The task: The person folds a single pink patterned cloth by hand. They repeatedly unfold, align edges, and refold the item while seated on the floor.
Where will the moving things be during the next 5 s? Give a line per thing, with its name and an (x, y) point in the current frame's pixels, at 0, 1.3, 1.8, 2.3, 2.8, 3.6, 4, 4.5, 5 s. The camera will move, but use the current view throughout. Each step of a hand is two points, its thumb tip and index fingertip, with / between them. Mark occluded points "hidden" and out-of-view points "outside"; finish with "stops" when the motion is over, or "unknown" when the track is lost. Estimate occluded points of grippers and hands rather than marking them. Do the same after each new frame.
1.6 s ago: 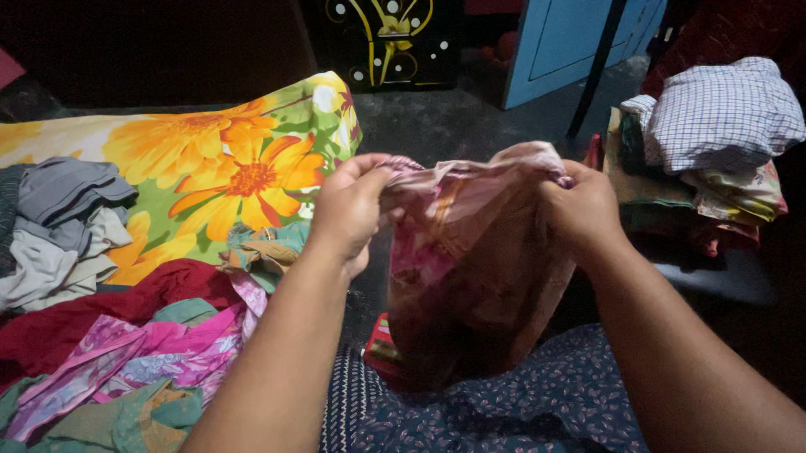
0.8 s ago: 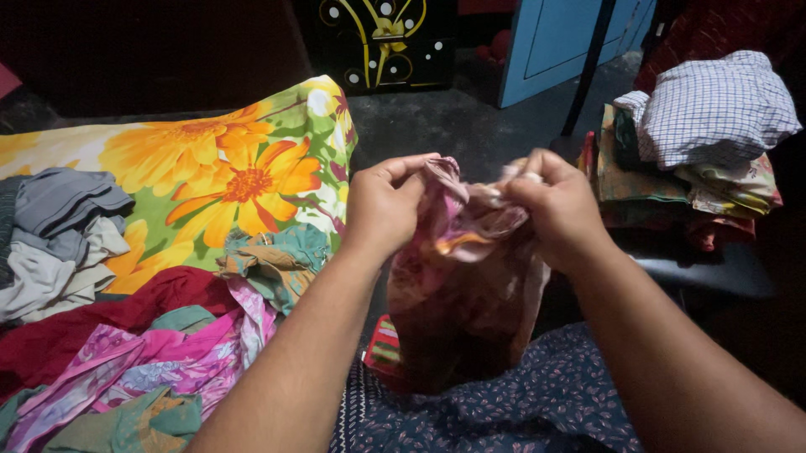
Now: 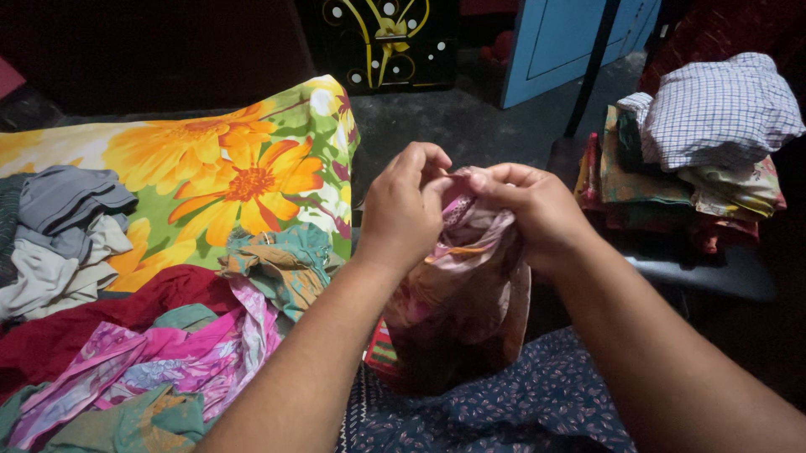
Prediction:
pink patterned cloth: (458, 287) (437, 276) (457, 276) (453, 268) (449, 271) (480, 234) (480, 246) stops
left hand: (440, 179)/(439, 163) (314, 154)/(314, 147) (498, 190)/(463, 135) (471, 153)/(466, 148) (478, 154)/(471, 144) (369, 176)/(373, 165) (387, 187)/(394, 174) (375, 195)/(373, 187) (371, 200)/(364, 195)
right hand: (479, 177)/(473, 183) (574, 133)/(566, 115) (501, 165)/(494, 138) (505, 127)/(488, 124) (497, 148)/(491, 144) (708, 65)/(694, 72) (719, 88)/(702, 95) (687, 87)/(673, 95) (683, 92)/(674, 99)

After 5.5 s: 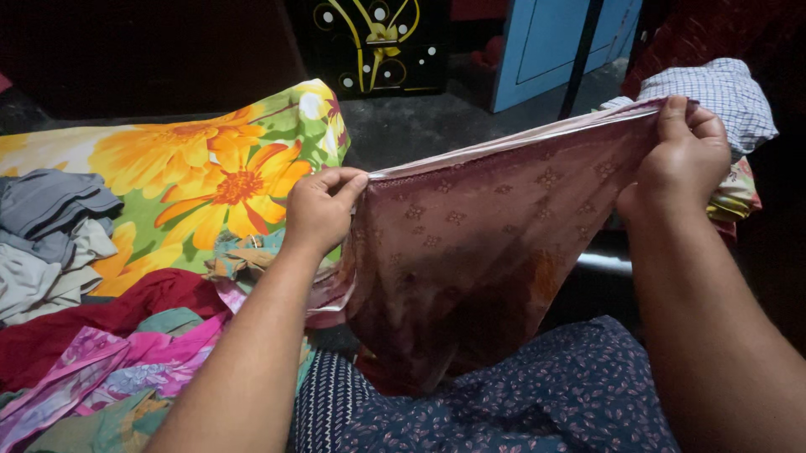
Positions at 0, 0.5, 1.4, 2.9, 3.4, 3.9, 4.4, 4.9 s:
pink patterned cloth: (476, 249) (475, 250) (465, 264) (458, 298) (469, 274) (474, 261) (476, 256) (474, 251)
left hand: (363, 177)/(363, 177) (363, 174)/(365, 176) (385, 218)/(401, 211) (471, 217)/(468, 198) (403, 223)/(413, 208) (373, 264)/(384, 256) (379, 260)/(381, 257) (282, 265)/(283, 258)
right hand: (685, 99)/(671, 103) (683, 100)/(671, 103) (667, 112)/(662, 118) (484, 198)/(480, 211) (514, 157)/(514, 180) (536, 126)/(530, 153) (556, 119)/(548, 143) (621, 109)/(602, 130)

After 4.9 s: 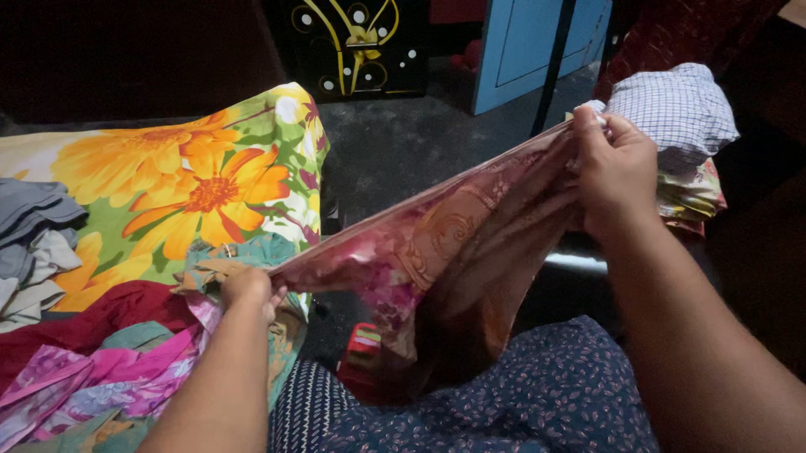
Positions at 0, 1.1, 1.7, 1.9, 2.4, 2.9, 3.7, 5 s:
pink patterned cloth: (453, 258) (431, 247) (439, 268) (447, 265) (446, 235) (467, 238) (458, 253) (449, 274)
left hand: (260, 273)/(260, 266) (328, 171)/(333, 173) (451, 190)/(442, 149) (443, 175)/(445, 170) (391, 173)/(393, 178) (383, 202)/(385, 204) (396, 248)/(400, 238) (414, 195)/(421, 185)
right hand: (592, 119)/(575, 140) (535, 143)/(522, 109) (461, 144)/(449, 131) (463, 148)/(451, 135) (554, 89)/(550, 77) (632, 77)/(640, 69) (511, 117)/(504, 137) (465, 156)/(460, 167)

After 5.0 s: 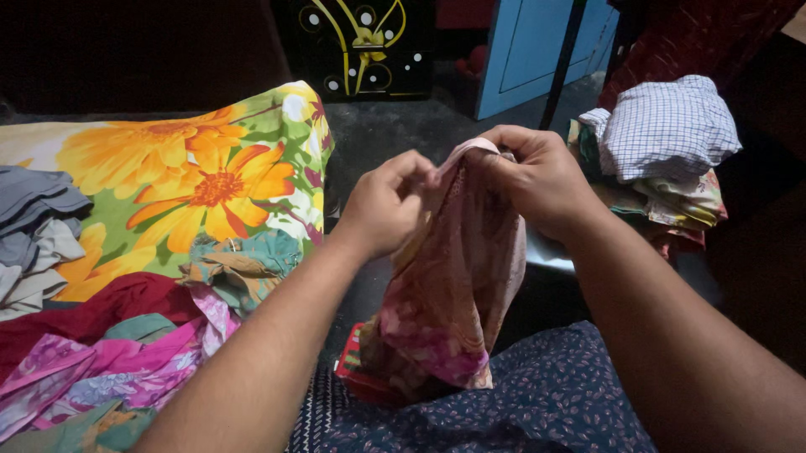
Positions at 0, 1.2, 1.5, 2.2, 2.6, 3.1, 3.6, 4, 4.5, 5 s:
pink patterned cloth: (453, 271) (460, 252) (464, 247) (462, 240) (436, 237) (413, 245) (419, 220) (426, 224) (428, 193) (425, 211)
left hand: (419, 191)/(427, 181) (395, 255)/(383, 241) (351, 242)/(342, 229) (307, 186)/(310, 175) (275, 139)/(285, 131) (152, 169)/(165, 154) (172, 119)/(164, 99) (227, 78)/(232, 58) (161, 59)/(151, 31) (167, 100)/(150, 76)
right hand: (472, 152)/(466, 164) (526, 127)/(518, 141) (559, 122)/(550, 134) (588, 115)/(582, 134) (572, 130)/(570, 140) (616, 148)/(634, 108) (682, 116)/(678, 111) (682, 107)/(683, 105) (736, 95)/(743, 89) (711, 131)/(714, 111)

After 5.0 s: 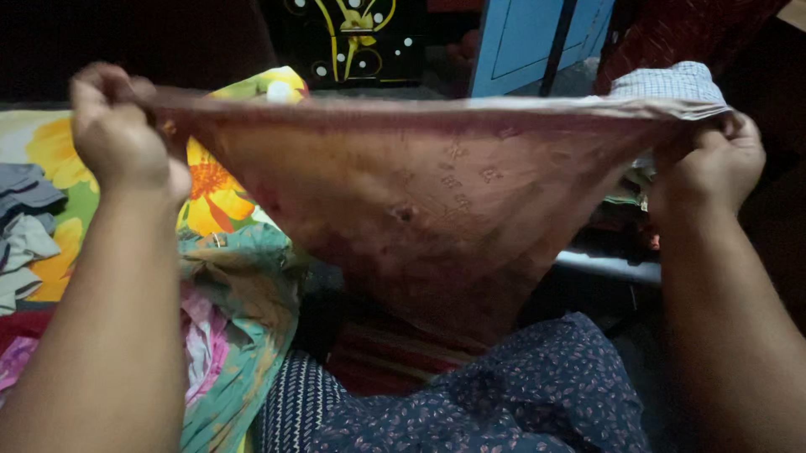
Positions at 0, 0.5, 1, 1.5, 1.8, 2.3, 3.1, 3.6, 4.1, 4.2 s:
pink patterned cloth: (416, 208) (411, 319) (422, 242) (411, 272) (409, 234) (407, 210) (422, 236) (426, 252) (440, 251) (445, 253)
left hand: (141, 94)/(122, 68) (256, 379)/(289, 327) (262, 160)/(262, 160) (268, 319)/(283, 303) (249, 161)/(271, 136) (202, 114)/(197, 112) (177, 165)/(179, 153) (126, 172)/(134, 154) (153, 176)/(148, 169) (153, 189)/(148, 176)
right hand: (705, 123)/(709, 102) (567, 273)/(562, 248) (569, 141)/(578, 153) (550, 295)/(554, 293) (582, 162)/(573, 141) (644, 89)/(631, 88) (750, 109)/(736, 104) (766, 128)/(754, 124) (766, 127)/(752, 121) (777, 119)/(763, 116)

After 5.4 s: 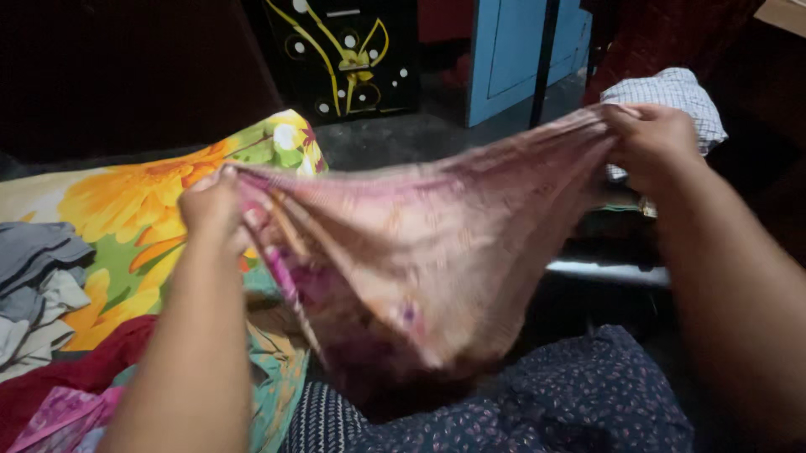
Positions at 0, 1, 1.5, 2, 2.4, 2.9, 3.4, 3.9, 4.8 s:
pink patterned cloth: (422, 267) (445, 305) (436, 300) (414, 289) (402, 254) (398, 256) (398, 248) (416, 179) (422, 231)
left hand: (233, 169)/(242, 174) (424, 189)/(443, 185) (443, 213)/(462, 205) (389, 178)/(410, 180) (296, 136)/(316, 133) (304, 154)/(309, 152) (285, 149)/(295, 157) (267, 78)/(278, 65) (287, 148)/(303, 129)
right hand: (610, 116)/(606, 124) (437, 214)/(438, 185) (482, 205)/(477, 185) (468, 316)/(431, 287) (515, 187)/(505, 187) (523, 158)/(521, 156) (486, 148)/(471, 132) (539, 56)/(523, 57) (552, 86)/(544, 94)

